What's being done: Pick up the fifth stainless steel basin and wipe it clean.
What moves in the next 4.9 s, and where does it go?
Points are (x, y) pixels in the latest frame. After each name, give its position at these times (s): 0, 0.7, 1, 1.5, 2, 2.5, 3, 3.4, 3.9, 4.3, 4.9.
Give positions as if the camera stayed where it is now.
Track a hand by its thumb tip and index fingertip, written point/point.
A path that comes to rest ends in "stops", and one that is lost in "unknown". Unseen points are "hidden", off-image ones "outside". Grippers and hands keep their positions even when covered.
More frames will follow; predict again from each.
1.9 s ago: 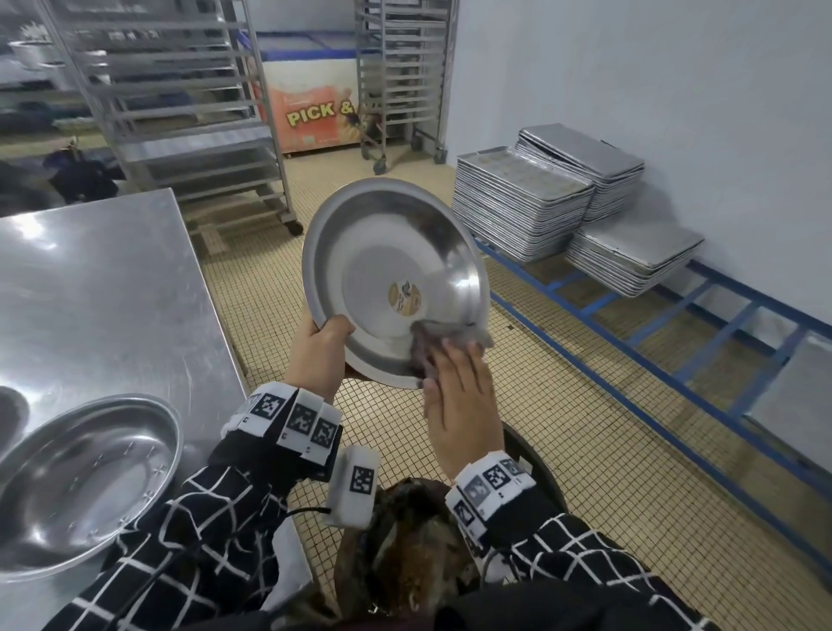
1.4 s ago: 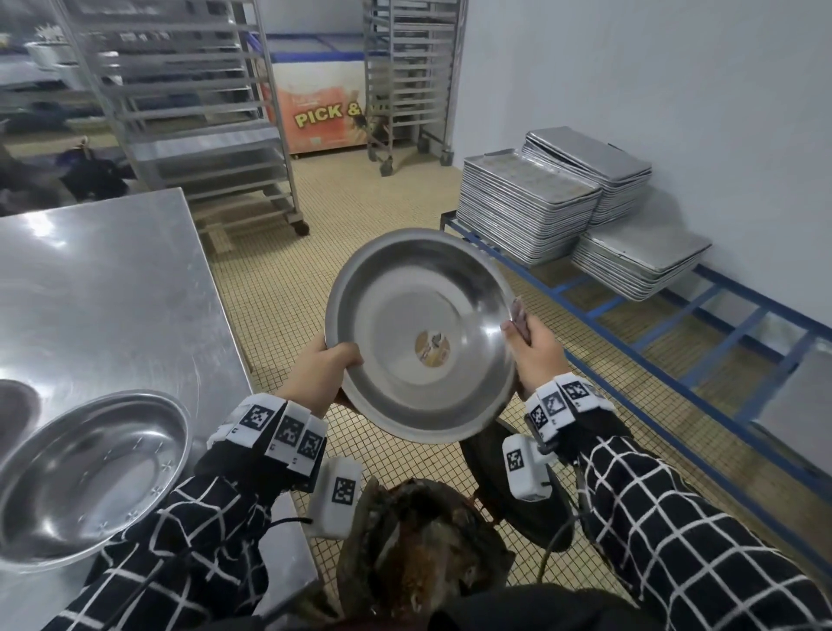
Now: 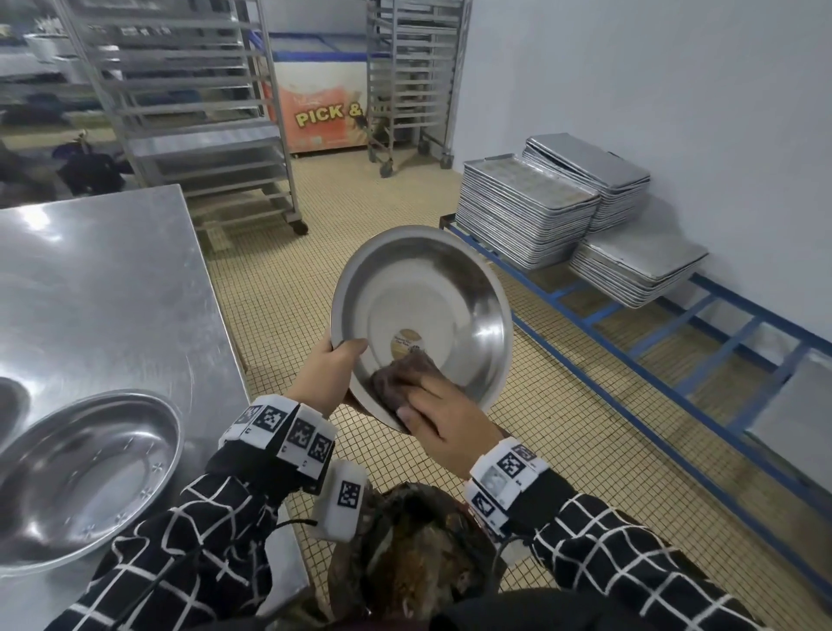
shallow steel basin with round sticker: (421, 327) (415, 311) (425, 326) (421, 352) (386, 288) (406, 311) (395, 311) (408, 334) (419, 346) (398, 281) (398, 327)
grey-brown wiping cloth: (402, 377) (424, 376) (494, 337) (520, 339) (497, 342) (391, 368) (419, 365) (490, 329) (515, 349) (495, 333) (397, 386)
left hand: (363, 336)/(367, 337) (359, 321)/(366, 314) (367, 332)/(375, 337) (354, 344)/(348, 334) (352, 345)/(349, 331) (345, 316)/(351, 316) (339, 310)/(343, 308) (349, 330)/(351, 334) (353, 343)/(341, 319) (369, 346)/(368, 332) (332, 318)/(337, 335)
right hand: (399, 413)/(390, 396) (413, 404)/(404, 390) (481, 364)/(496, 330) (497, 346)/(499, 347) (489, 333)/(485, 334) (374, 411)/(373, 379) (413, 400)/(407, 383) (476, 354)/(495, 312) (496, 359)/(499, 362) (476, 336)/(478, 337) (388, 413)/(395, 390)

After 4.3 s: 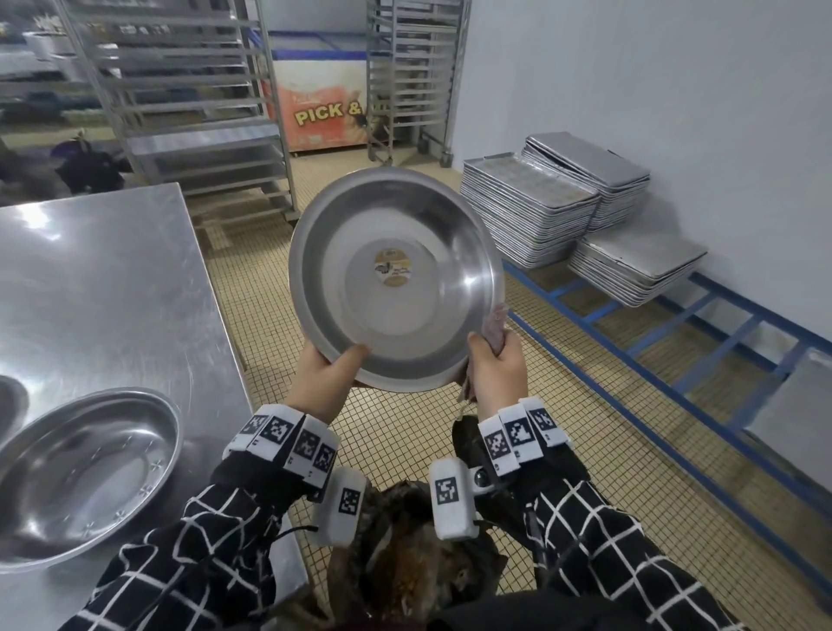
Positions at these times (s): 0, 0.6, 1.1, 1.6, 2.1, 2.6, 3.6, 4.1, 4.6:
shallow steel basin with round sticker: (397, 278) (397, 325) (397, 340) (398, 349) (413, 392) (423, 342) (424, 331) (424, 352) (425, 301)
grey-brown wiping cloth: (494, 330) (395, 384) (446, 337) (458, 349) (483, 323) (520, 320) (529, 333) (529, 326) (523, 321)
left hand: (368, 343)/(367, 329) (331, 315)/(336, 333) (335, 324)/(345, 329) (337, 333)/(344, 338) (346, 366)/(348, 370) (354, 330)/(359, 329) (353, 327)/(380, 348) (340, 323)/(381, 342) (395, 331)/(411, 343)
right hand: (475, 334)/(477, 335) (387, 411)/(394, 388) (442, 374)/(437, 344) (455, 374)/(463, 338) (476, 323)/(476, 330) (507, 319)/(507, 331) (517, 327)/(514, 340) (518, 321)/(514, 331) (506, 316)/(508, 321)

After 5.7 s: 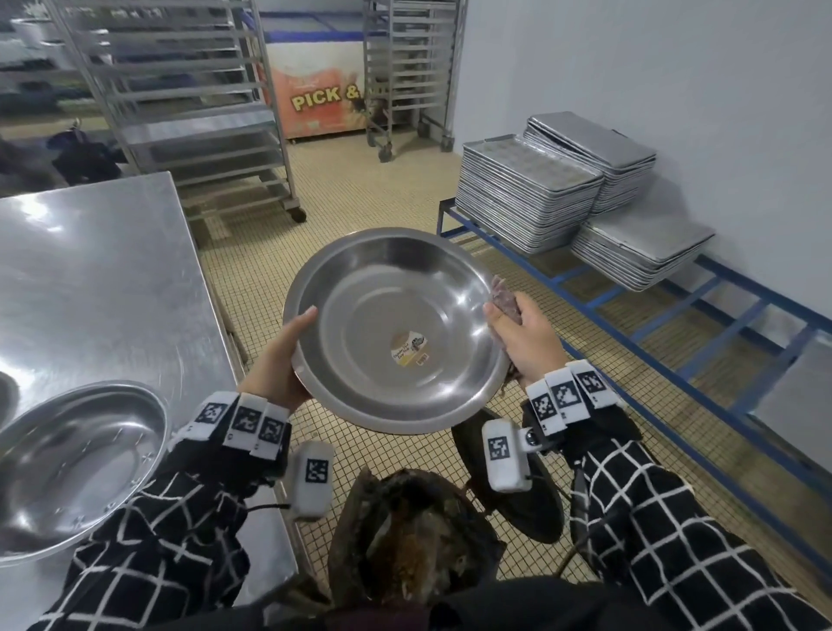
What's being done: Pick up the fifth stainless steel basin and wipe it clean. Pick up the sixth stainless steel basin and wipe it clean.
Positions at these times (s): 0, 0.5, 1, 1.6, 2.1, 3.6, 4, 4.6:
shallow steel basin with round sticker: (398, 329) (405, 288) (392, 326) (353, 279) (134, 323) (63, 342) (72, 336) (72, 336)
grey-brown wiping cloth: (503, 302) (497, 320) (501, 307) (449, 313) (227, 303) (63, 287) outside outside
left hand: (325, 310)/(349, 320) (385, 332)/(403, 350) (314, 313)/(341, 324) (314, 329)/(323, 331) outside outside outside outside
right hand: (485, 301)/(483, 306) (478, 318)/(488, 318) (485, 312)/(485, 313) (430, 308)/(439, 304) (209, 315)/(215, 311) (47, 301)/(53, 292) outside outside

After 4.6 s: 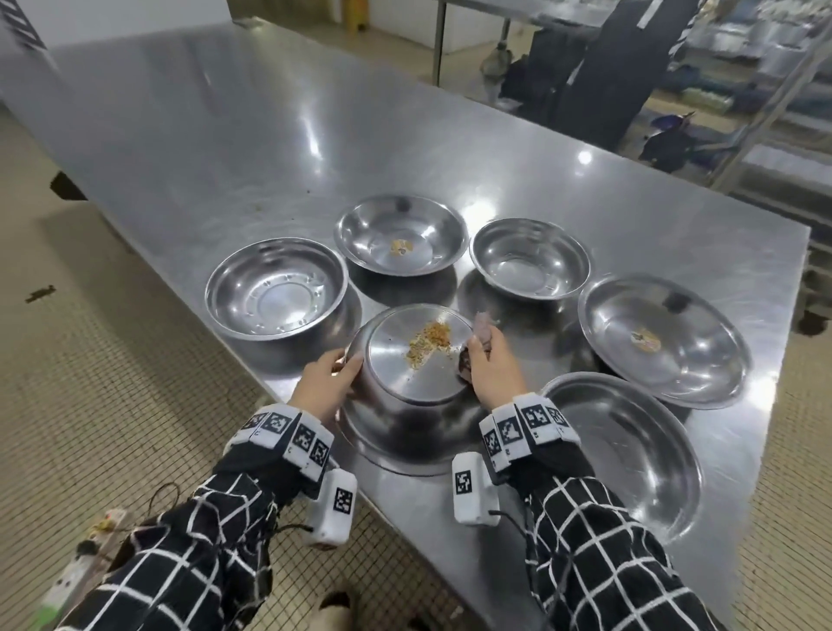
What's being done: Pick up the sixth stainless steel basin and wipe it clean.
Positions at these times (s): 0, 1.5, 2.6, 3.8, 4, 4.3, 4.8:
deep steel basin with barcode label: (416, 388) (729, 611) outside outside outside outside outside
grey-brown wiping cloth: (476, 341) outside outside outside outside outside outside
left hand: (363, 354)/(348, 356) (618, 460)/(603, 481) outside outside outside outside outside
right hand: (469, 339)/(477, 330) outside outside outside outside outside outside

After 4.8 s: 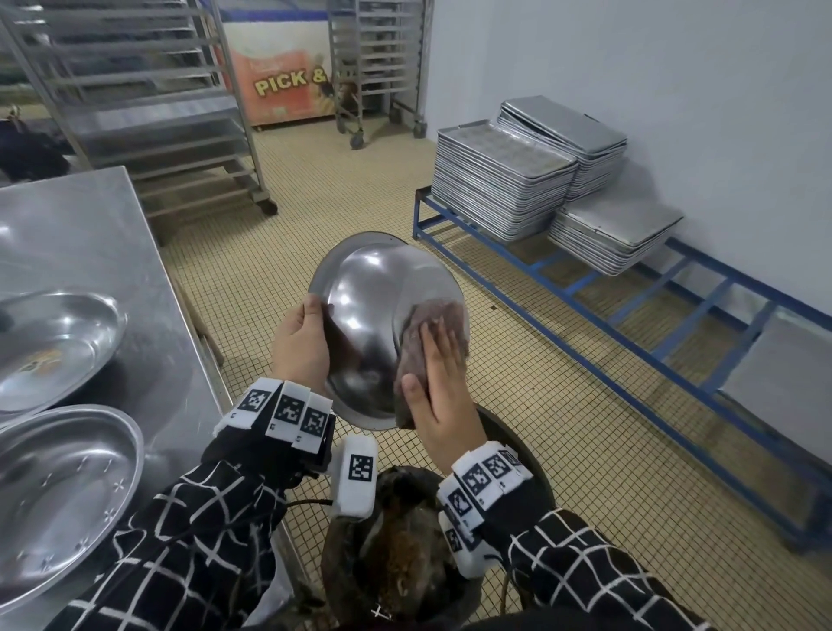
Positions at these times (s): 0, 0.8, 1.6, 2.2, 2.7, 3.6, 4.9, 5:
deep steel basin with barcode label: (385, 329) (392, 333) (404, 384) (407, 374) (419, 382) (422, 391) (415, 402) (411, 398)
grey-brown wiping cloth: (429, 338) (427, 316) (450, 333) (454, 320) (479, 345) (491, 350) (476, 347) (481, 364)
left hand: (316, 292)/(340, 308) (324, 300)/(342, 309) (377, 320)/(383, 329) (378, 309)/(394, 326) (374, 311)/(389, 323) (380, 324)/(386, 346) (372, 329)/(374, 358) (363, 325)/(368, 354)
right hand: (406, 368)/(428, 316) (406, 356)/(421, 305) (439, 342)/(444, 317) (428, 353)/(429, 319) (490, 333)/(475, 334) (502, 350)/(489, 345) (480, 351)/(472, 344) (489, 362)/(480, 355)

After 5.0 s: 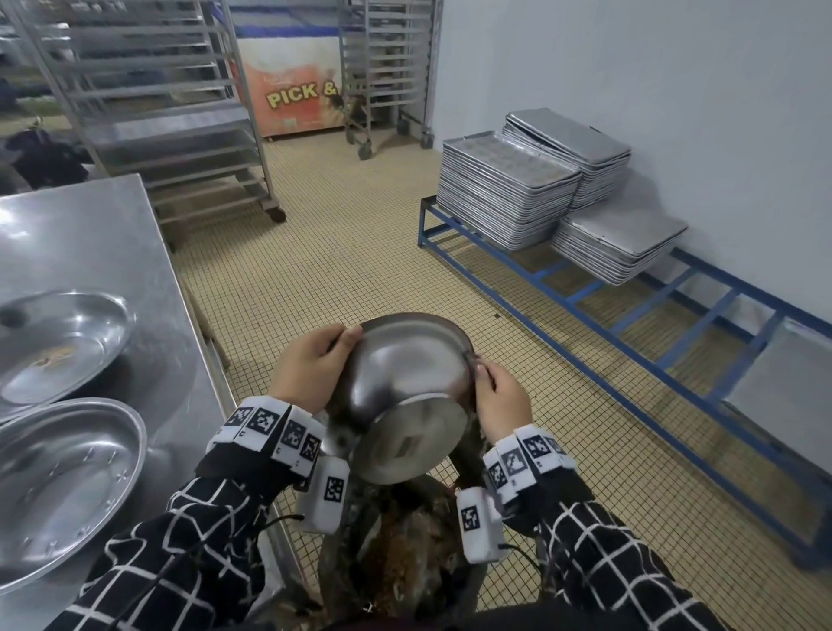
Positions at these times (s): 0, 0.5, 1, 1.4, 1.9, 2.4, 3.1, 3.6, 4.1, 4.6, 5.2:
deep steel basin with barcode label: (403, 397) (385, 394) (402, 387) (408, 390) (419, 397) (411, 420) (419, 385) (411, 374) (407, 389) (408, 390) (412, 415)
grey-brown wiping cloth: (473, 366) (417, 335) (470, 327) (477, 337) (509, 371) (427, 340) (487, 338) (466, 312) (435, 318) (436, 331) (437, 345)
left hand: (356, 325)/(361, 353) (369, 320)/(375, 347) (360, 324)/(370, 349) (365, 327)/(371, 352) (357, 349)/(361, 351) (397, 344)/(392, 371) (369, 318)/(379, 343) (377, 311)/(384, 340) (378, 327)/(386, 350) (348, 328)/(360, 347) (387, 358)/(389, 372)
right hand: (480, 363)/(473, 357) (383, 369)/(389, 337) (465, 338)/(459, 323) (485, 352)/(486, 335) (509, 360)/(496, 365) (433, 334)/(429, 331) (500, 343)/(489, 333) (463, 330)/(458, 313) (419, 340)/(416, 322) (491, 365)/(476, 375) (445, 344)/(438, 346)

